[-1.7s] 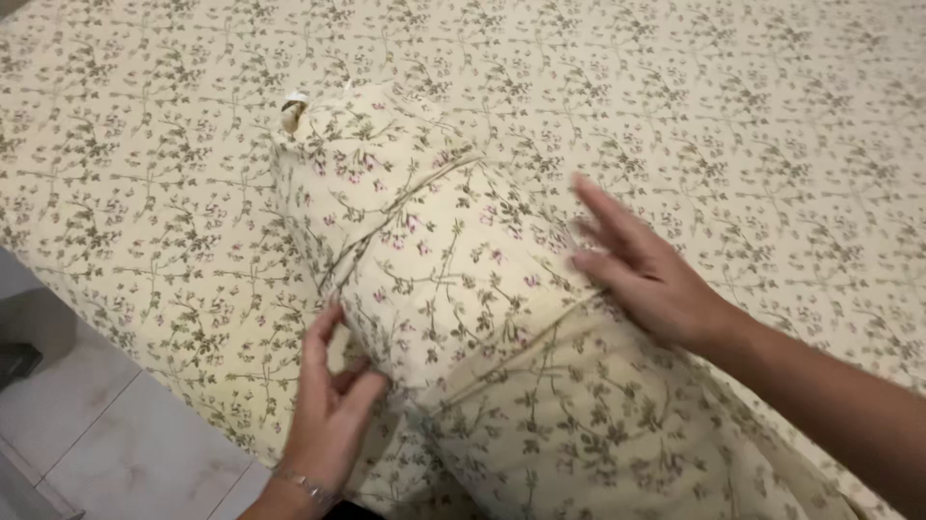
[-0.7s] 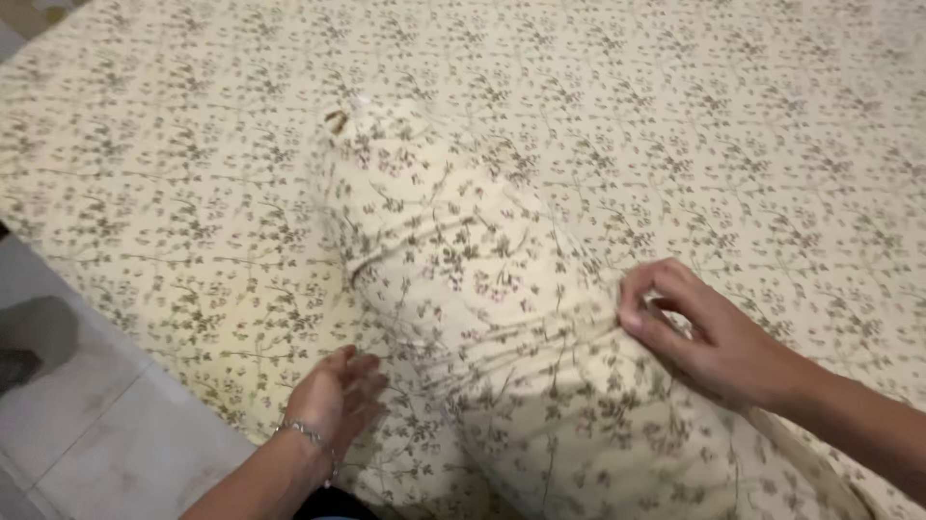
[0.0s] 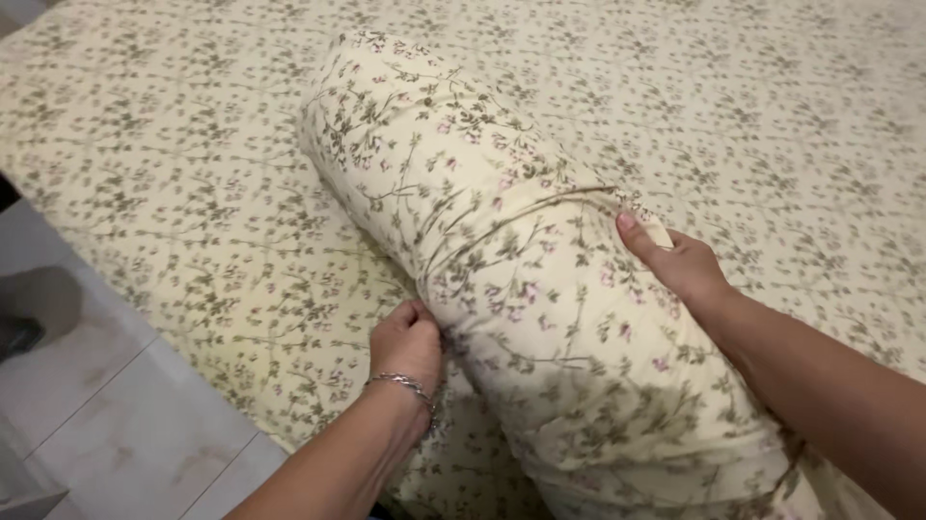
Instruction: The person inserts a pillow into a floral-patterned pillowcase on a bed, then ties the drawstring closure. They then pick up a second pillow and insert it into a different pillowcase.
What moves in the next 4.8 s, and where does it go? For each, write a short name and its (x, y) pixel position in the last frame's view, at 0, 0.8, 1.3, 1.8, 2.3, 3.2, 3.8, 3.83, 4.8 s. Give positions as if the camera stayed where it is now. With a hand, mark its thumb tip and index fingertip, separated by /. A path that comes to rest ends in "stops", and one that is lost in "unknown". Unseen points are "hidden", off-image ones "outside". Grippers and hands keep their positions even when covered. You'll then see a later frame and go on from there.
floral bolster pillowcase: (543, 274) (560, 311) (589, 296) (637, 287) (594, 289) (514, 194) (578, 268) (580, 268) (563, 195)
beige bolster pillow with white end: hidden hidden hidden outside outside (657, 437) outside outside (697, 450)
left hand: (422, 315)/(440, 324) (495, 365)/(481, 360) (564, 328)/(548, 349) (527, 296)/(533, 282) (476, 293)/(514, 319) (438, 183)/(419, 177) (515, 325)/(517, 327) (504, 319)/(504, 317) (482, 165)/(461, 133)
right hand: (622, 225)/(649, 246) (605, 297)/(618, 305) (609, 387)/(611, 242) (665, 335)/(671, 314) (735, 358)/(798, 281) (563, 167)/(568, 127) (710, 267)/(709, 273) (713, 270)/(712, 272) (616, 136)/(622, 72)

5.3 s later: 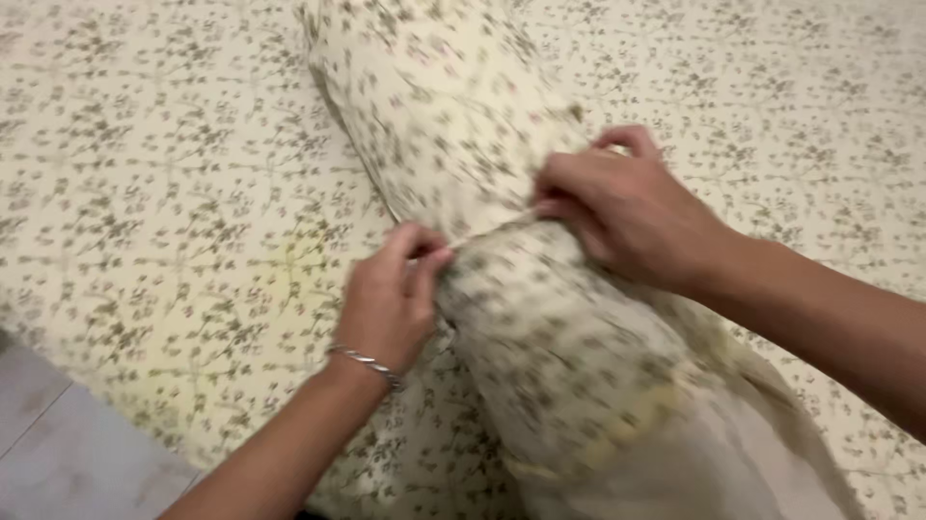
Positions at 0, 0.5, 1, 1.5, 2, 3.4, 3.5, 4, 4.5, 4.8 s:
floral bolster pillowcase: (492, 224) (486, 227) (464, 228) (452, 234) (500, 255) (262, 232) (283, 267) (269, 286) (141, 364) (125, 376)
beige bolster pillow with white end: (673, 455) (678, 471) (726, 471) (723, 432) (761, 467) (489, 419) (533, 452) (524, 433) (455, 444) (453, 455)
left hand: (438, 257)/(443, 264) (400, 242)/(418, 250) (440, 169)/(437, 195) (397, 240)/(391, 249) (462, 299)/(411, 286) (391, 387)/(381, 379) (435, 465)/(426, 462) (416, 404)/(376, 419) (313, 400)/(208, 406) (364, 407)/(325, 381)
right hand: (537, 208)/(546, 218) (598, 268)/(640, 237) (565, 186)/(558, 150) (496, 177)/(505, 188) (656, 277)/(663, 278) (504, 305)/(517, 311) (536, 341)/(547, 335) (585, 359)/(619, 352) outside (444, 384)/(410, 338)

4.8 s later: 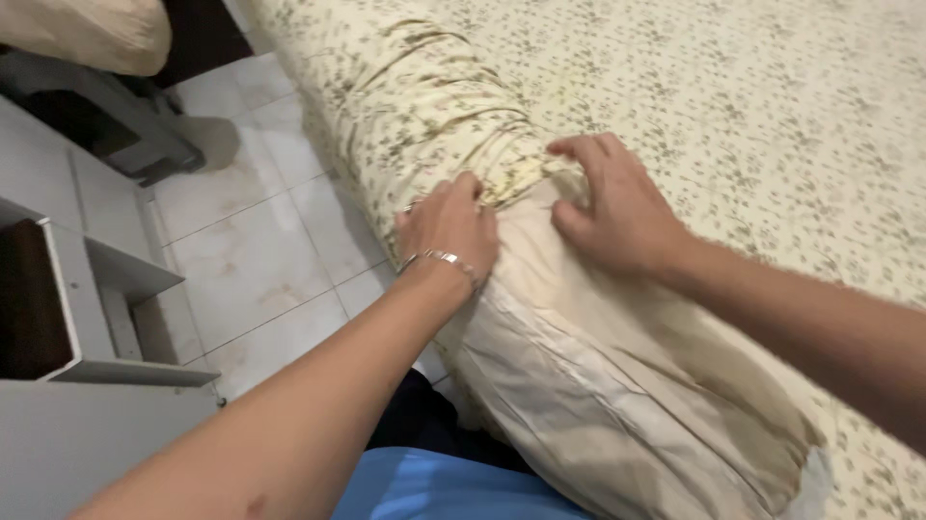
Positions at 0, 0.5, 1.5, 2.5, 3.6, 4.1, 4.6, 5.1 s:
floral bolster pillowcase: (398, 101) (408, 151) (432, 99) (472, 78) (433, 68) (424, 99) (441, 156) (468, 194)
beige bolster pillow with white end: (535, 274) (558, 348) (533, 272) (526, 261) (515, 240) (527, 268) (592, 370) (649, 369)
left hand: (494, 212)/(475, 190) (495, 323)/(483, 311) (425, 209)/(414, 188) (459, 216)/(446, 212) (418, 193)/(429, 244) (459, 217)/(450, 206) (533, 349)/(500, 339) (424, 250)/(393, 259)
right hand: (560, 205)/(552, 166) (545, 285)/(552, 280) (578, 118)/(570, 135) (555, 180)/(555, 194) (536, 173)/(550, 183) (534, 187)/(532, 158) (587, 291)/(624, 324) (672, 262)/(690, 252)

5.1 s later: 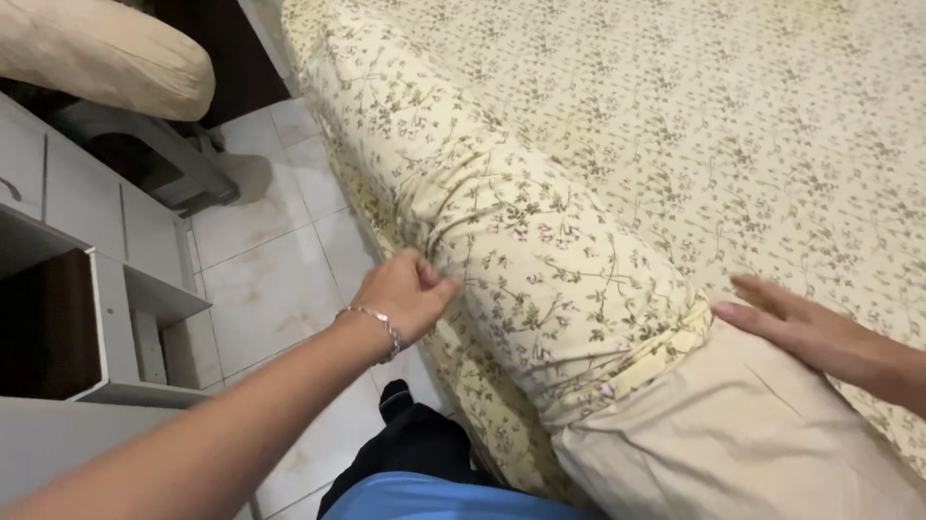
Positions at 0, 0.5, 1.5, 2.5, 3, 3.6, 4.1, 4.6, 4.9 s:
floral bolster pillowcase: (499, 224) (516, 140) (469, 165) (536, 188) (544, 209) (546, 195) (540, 146) (523, 144) (589, 134)
beige bolster pillow with white end: (680, 412) (618, 313) (484, 355) (523, 383) (524, 427) (528, 414) (530, 357) (516, 348) (589, 337)
left hand: (453, 277)/(423, 284) (488, 159)/(480, 198) (440, 312)/(422, 304) (428, 161)/(426, 183) (454, 204)/(460, 225) (439, 261)/(437, 265) (498, 214)/(485, 216) (443, 207)/(430, 206) (548, 214)/(527, 217)
right hand: (707, 302)/(727, 292) (681, 236)/(693, 236) (527, 295)/(531, 306) (641, 159)/(653, 179) (640, 198)/(628, 217) (653, 255)/(645, 271) (601, 210)/(600, 219) (559, 212)/(582, 201) (674, 216)/(669, 218)

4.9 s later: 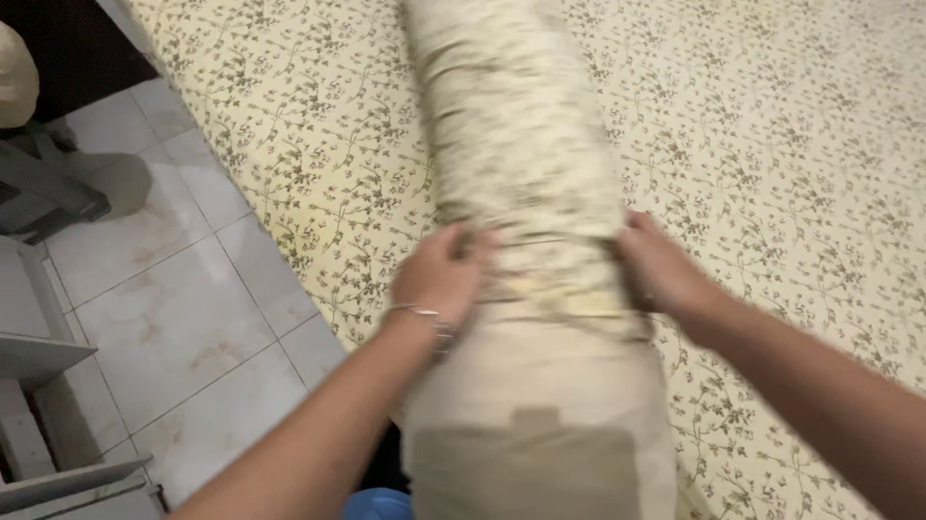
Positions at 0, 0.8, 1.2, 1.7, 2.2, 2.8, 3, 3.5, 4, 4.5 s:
floral bolster pillowcase: (518, 144) (630, 133) (628, 149) (616, 152) (595, 187) (583, 145) (583, 136) (585, 143) (584, 189) (570, 227)
beige bolster pillow with white end: (543, 361) (650, 327) (598, 321) (582, 353) (554, 426) (568, 338) (569, 340) (567, 342) (557, 395) (550, 447)
left hand: (485, 238)/(462, 238) (611, 234)/(552, 213) (534, 155)/(512, 124) (514, 170)/(511, 176) (490, 245)/(474, 268) (492, 243)/(483, 243) (487, 277)/(474, 305) (484, 322)/(469, 298) (471, 393)/(453, 390) (467, 416)/(440, 422)
right hand: (614, 228)/(607, 224) (737, 243)/(681, 262) (735, 174)/(747, 153) (698, 182)/(692, 188) (667, 276)/(660, 296) (663, 268)/(652, 270) (659, 286)/(650, 289) (640, 307)/(650, 284) (647, 413)/(655, 391) (664, 448)/(676, 415)

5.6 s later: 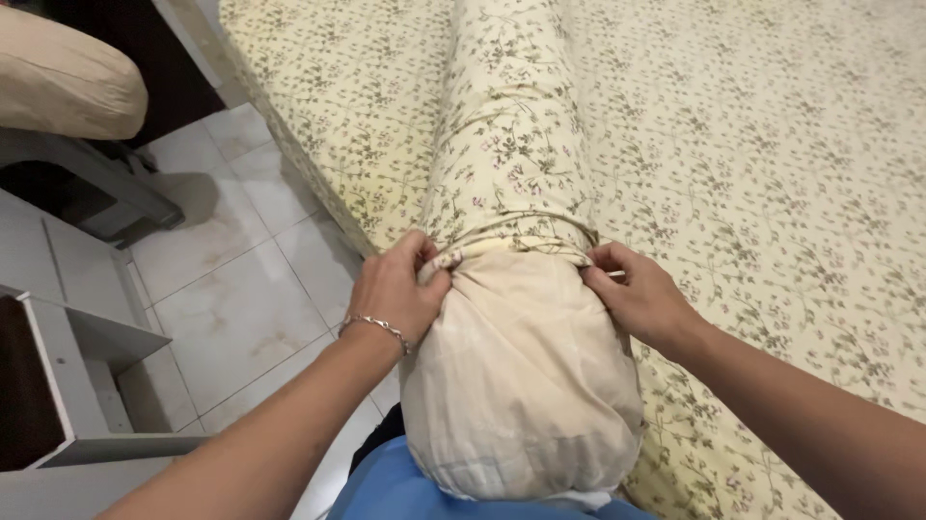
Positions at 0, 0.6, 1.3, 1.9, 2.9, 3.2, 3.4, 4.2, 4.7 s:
floral bolster pillowcase: (514, 130) (475, 183) (459, 105) (471, 152) (408, 135) (331, 135) (227, 100) (72, 220) (186, 250)
beige bolster pillow with white end: (518, 318) (494, 404) (511, 278) (554, 343) (491, 341) (426, 345) (345, 324) (309, 349) (337, 340)
left hand: (443, 270)/(427, 261) (379, 382)/(371, 370) (428, 305)/(434, 298) (509, 286)/(479, 267) (417, 314)/(396, 327) (334, 306)/(324, 340) (190, 247)/(207, 272) (41, 273)/(41, 250) (185, 253)/(198, 248)
right hand: (585, 271)/(584, 263) (597, 378)/(597, 378) (598, 200)/(566, 193) (608, 268)/(602, 254) (517, 268)/(511, 244) (453, 261)/(424, 253) (392, 219)/(379, 234) (318, 238)/(306, 250) (372, 271)/(372, 274)

